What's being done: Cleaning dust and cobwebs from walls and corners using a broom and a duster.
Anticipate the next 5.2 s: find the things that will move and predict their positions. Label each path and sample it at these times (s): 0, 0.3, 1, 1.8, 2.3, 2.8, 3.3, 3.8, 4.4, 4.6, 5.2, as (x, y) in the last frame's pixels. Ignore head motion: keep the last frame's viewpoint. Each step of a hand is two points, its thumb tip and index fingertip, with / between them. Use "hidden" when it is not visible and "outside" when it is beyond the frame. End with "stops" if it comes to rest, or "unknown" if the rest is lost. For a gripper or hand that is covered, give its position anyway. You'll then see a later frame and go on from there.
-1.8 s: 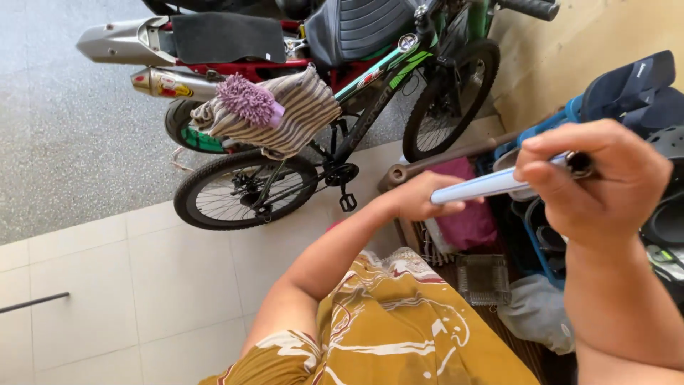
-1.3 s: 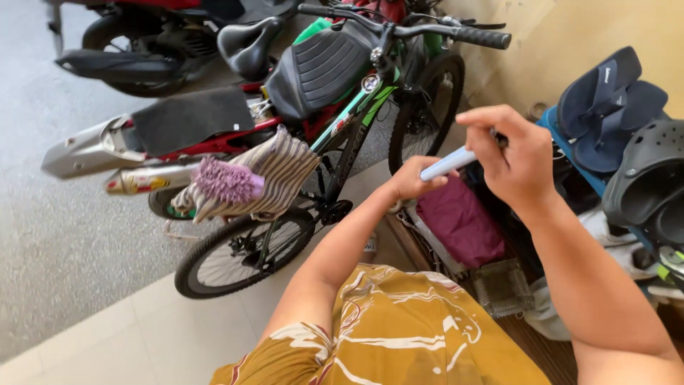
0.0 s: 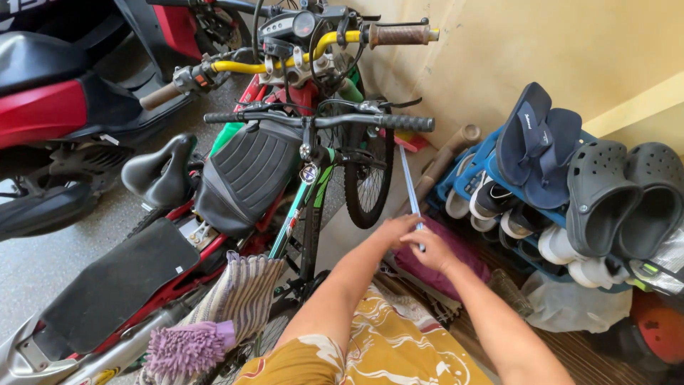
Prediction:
pink broom with light blue handle: (413, 198) (432, 192) (475, 206) (452, 184) (396, 261) (394, 298) (429, 363) outside outside outside outside
left hand: (414, 243)/(424, 220) (443, 230)/(440, 217) (485, 207)/(481, 206) (460, 190)/(451, 194) (440, 240)/(432, 253) (427, 283)/(423, 291) (463, 331)/(461, 340) (434, 372)/(430, 380) outside outside outside
right hand: (410, 249)/(400, 242) (433, 242)/(429, 240) (495, 189)/(489, 185) (473, 146)/(471, 139) (465, 277)/(463, 277) (465, 356)/(464, 356) outside outside outside outside outside

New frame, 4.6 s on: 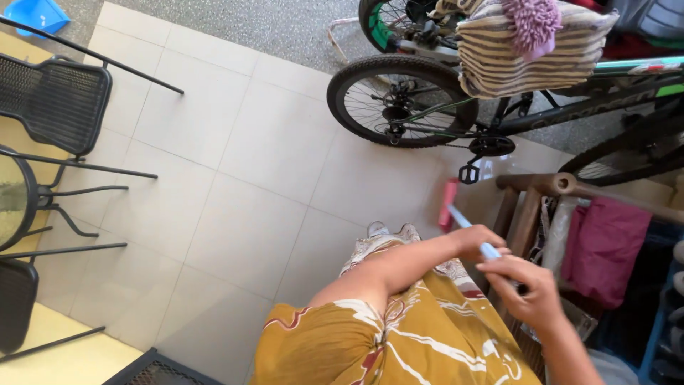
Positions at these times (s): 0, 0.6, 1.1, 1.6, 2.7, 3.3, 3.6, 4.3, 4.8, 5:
pink broom with light blue handle: (466, 225) (431, 199) (381, 156) (352, 198) (335, 284) (289, 172) (280, 219) (288, 209) (266, 338) outside
left hand: (506, 256)/(494, 256) (495, 209)/(490, 208) (419, 168)/(425, 166) (405, 170)/(401, 158) (365, 216)/(359, 220) (320, 177)/(312, 174) (315, 216)/(308, 219) (322, 191)/(326, 195) (290, 271)/(293, 273) (302, 316)/(300, 322)
right hand: (492, 276)/(487, 267) (545, 225)/(541, 219) (452, 187)/(446, 181) (457, 91)/(452, 110) (335, 228)/(347, 210) (316, 221)/(313, 220) (324, 275)/(317, 251) (327, 240)/(328, 227) (299, 321)/(300, 296) (292, 351)/(294, 343)

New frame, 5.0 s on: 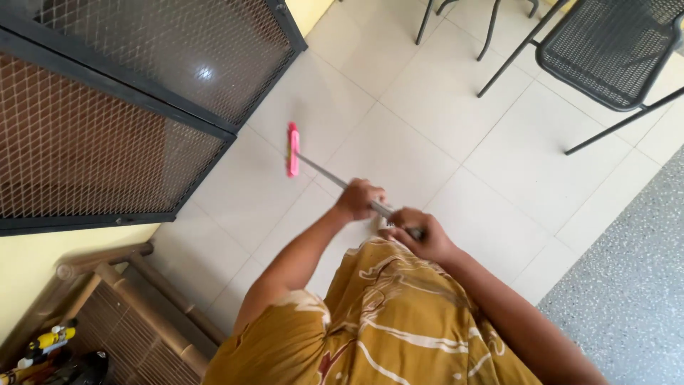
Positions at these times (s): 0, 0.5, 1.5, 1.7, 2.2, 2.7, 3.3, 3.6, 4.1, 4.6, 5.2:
pink broom with light blue handle: (340, 183) (496, 220) (492, 205) (532, 220) (361, 128) (481, 183) (457, 113) (549, 211) (562, 200) (574, 309) (539, 327)
left hand: (385, 207)/(380, 204) (490, 252)/(504, 246) (525, 236)/(537, 234) (515, 234)/(517, 233) (391, 163)/(383, 163) (475, 221)/(480, 220) (460, 157)/(459, 156) (537, 244)/(545, 246) (537, 256)/(525, 249) (514, 308)/(525, 306) (472, 322)/(478, 314)
right hand: (390, 233)/(395, 234) (440, 246)/(448, 253) (534, 240)/(532, 245) (475, 223)/(488, 229) (393, 184)/(409, 193) (456, 196)/(459, 209) (475, 166)/(478, 181) (514, 235)/(530, 251) (578, 289)/(584, 308) (496, 302)/(507, 308) (534, 320)/(519, 335)

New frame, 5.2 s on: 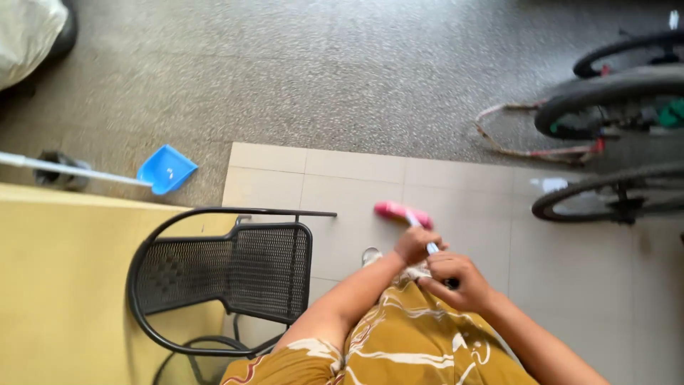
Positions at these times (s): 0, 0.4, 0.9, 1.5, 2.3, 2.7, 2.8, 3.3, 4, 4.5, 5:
pink broom with light blue handle: (416, 225) (482, 226) (482, 260) (543, 304) (479, 210) (466, 165) (468, 152) (594, 155) (617, 157) (560, 131) (475, 160)
left hand: (445, 248)/(433, 246) (501, 272)/(500, 268) (475, 300)/(493, 308) (547, 362)/(578, 364) (481, 263)/(496, 265) (451, 215)/(461, 218) (458, 211)/(478, 210) (543, 194)/(568, 191) (588, 196)/(574, 190) (592, 171)/(575, 175) (505, 186)/(498, 188)
right hand: (423, 279)/(443, 282) (537, 354)/(570, 359) (504, 358)/(515, 370) outside (509, 274)/(505, 290) (445, 218)/(454, 231) (511, 223)/(501, 238) (514, 160)/(524, 173) (601, 170)/(619, 180) outside (565, 167)/(573, 176)

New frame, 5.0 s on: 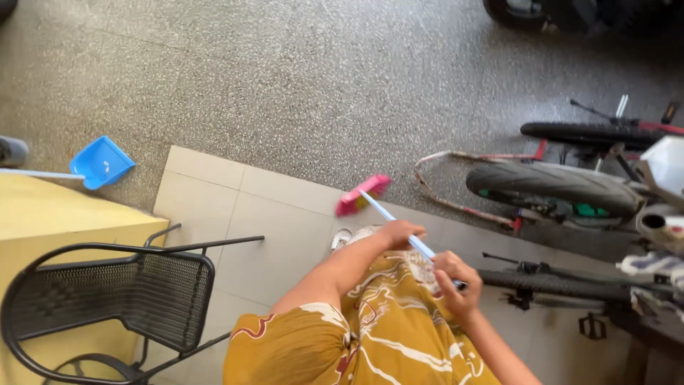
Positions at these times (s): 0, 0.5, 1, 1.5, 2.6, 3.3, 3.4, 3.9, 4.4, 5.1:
pink broom with light blue handle: (388, 216) (413, 238) (326, 176) (344, 214) (241, 254) (236, 338) (225, 309) (165, 267) (175, 307) (160, 314)
left hand: (423, 239)/(418, 237) (466, 263)/(486, 253) (361, 201)/(367, 196) (397, 227)/(409, 212) (260, 239)/(252, 228) (280, 289)/(276, 291) (263, 264)/(263, 263) (217, 224)/(213, 212) (205, 274)/(201, 266) (221, 255)/(226, 263)
right hand: (438, 270)/(444, 281) (503, 261)/(499, 283) (370, 229)/(374, 236) (374, 225)/(379, 231) (232, 268)/(242, 262) (239, 271)/(246, 275) (236, 260)/(241, 263) (177, 243)/(188, 243) (188, 258)/(194, 263) (118, 292)/(126, 294)

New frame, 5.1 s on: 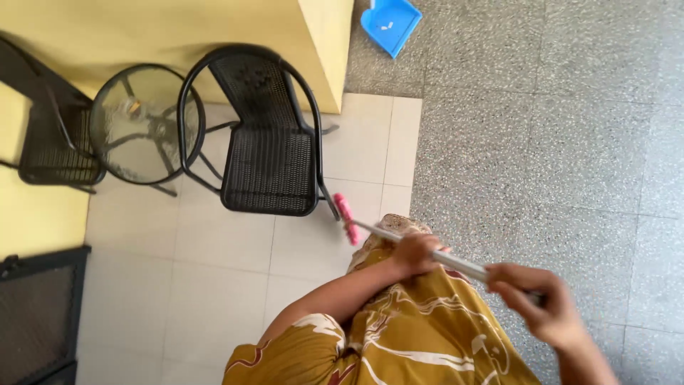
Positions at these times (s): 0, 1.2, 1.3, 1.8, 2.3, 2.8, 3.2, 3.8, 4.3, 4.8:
pink broom with light blue handle: (393, 236) (372, 190) (385, 187) (498, 139) (464, 172) (464, 156) (519, 169) (520, 234) (528, 192) (576, 220)
left hand: (448, 254)/(436, 256) (400, 208)/(404, 205) (415, 207)/(422, 203) (507, 175)/(516, 174) (488, 204)/(499, 199) (467, 198)/(483, 196) (507, 202)/(513, 196) (515, 263)/(500, 258) (505, 223)/(510, 225) (543, 254)/(561, 259)
right hand: (499, 288)/(496, 294) (458, 227)/(455, 236) (480, 222)/(473, 231) (498, 216)/(512, 215) (528, 220)/(528, 229) (531, 231)/(527, 243) (494, 244)/(502, 251) (552, 292)/(555, 307) (544, 271)/(539, 279) (527, 302)/(550, 316)

